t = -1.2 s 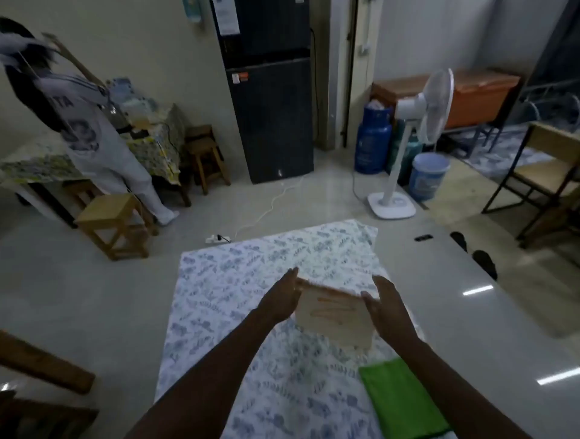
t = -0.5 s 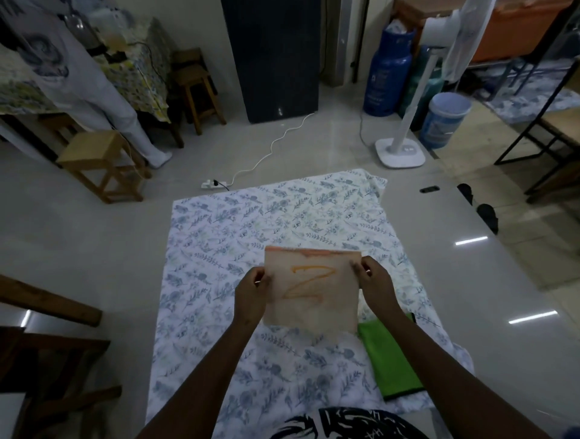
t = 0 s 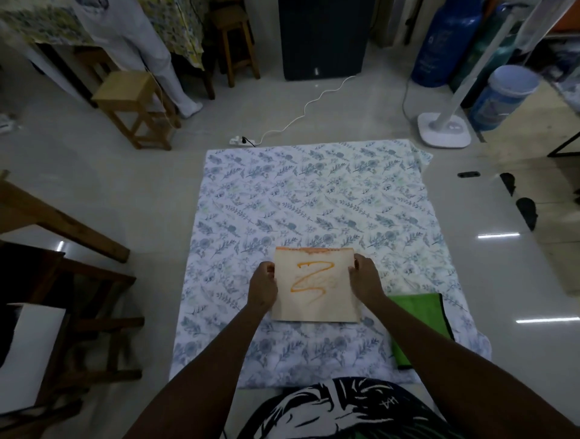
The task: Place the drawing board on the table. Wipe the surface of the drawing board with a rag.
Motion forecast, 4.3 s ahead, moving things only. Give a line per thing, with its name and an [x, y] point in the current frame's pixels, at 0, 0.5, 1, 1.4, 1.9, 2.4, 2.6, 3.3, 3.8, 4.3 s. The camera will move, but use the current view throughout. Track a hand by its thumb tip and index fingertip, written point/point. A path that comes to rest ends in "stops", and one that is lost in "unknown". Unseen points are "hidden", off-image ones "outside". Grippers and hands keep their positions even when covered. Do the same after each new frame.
green rag with black trim: [422, 326] [422, 326] [425, 330] [360, 282] [314, 284] [309, 282] [308, 274] [332, 270] [305, 267] [296, 276]
left hand: [270, 280]/[275, 271] [326, 307]/[332, 286] [358, 332]/[364, 309] [299, 307]/[291, 279] [293, 316]/[276, 277] [293, 316]/[276, 278] [292, 316]/[275, 277] [292, 315]/[275, 276] [284, 318]/[263, 269] [285, 316]/[260, 269]
right hand: [354, 269]/[352, 263] [376, 318]/[384, 298] [406, 337]/[404, 315] [356, 279]/[354, 262] [299, 301]/[297, 278] [296, 294]/[293, 272] [292, 282]/[295, 261] [316, 271]/[323, 251] [290, 271]/[294, 252] [284, 294]/[281, 273]

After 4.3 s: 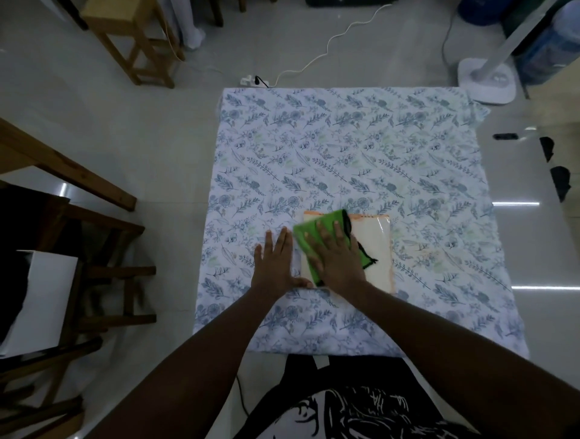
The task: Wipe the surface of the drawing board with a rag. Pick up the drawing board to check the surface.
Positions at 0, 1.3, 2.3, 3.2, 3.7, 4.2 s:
beige drawing board with orange top edge: [347, 252] [347, 252] [347, 252] [345, 251] [349, 248] [357, 215]
green rag with black trim: [332, 245] [348, 250] [372, 253] [456, 292] stops
left hand: [314, 284]/[286, 232] [313, 285]/[297, 236] [315, 284]/[292, 236] [319, 254]/[301, 233] [310, 237]/[305, 228] [317, 205]/[312, 194]
right hand: [314, 261]/[310, 239] [325, 251]/[332, 228] [356, 258]/[352, 242] [384, 260]/[394, 249] [396, 234]/[399, 238] [409, 212]/[410, 214]

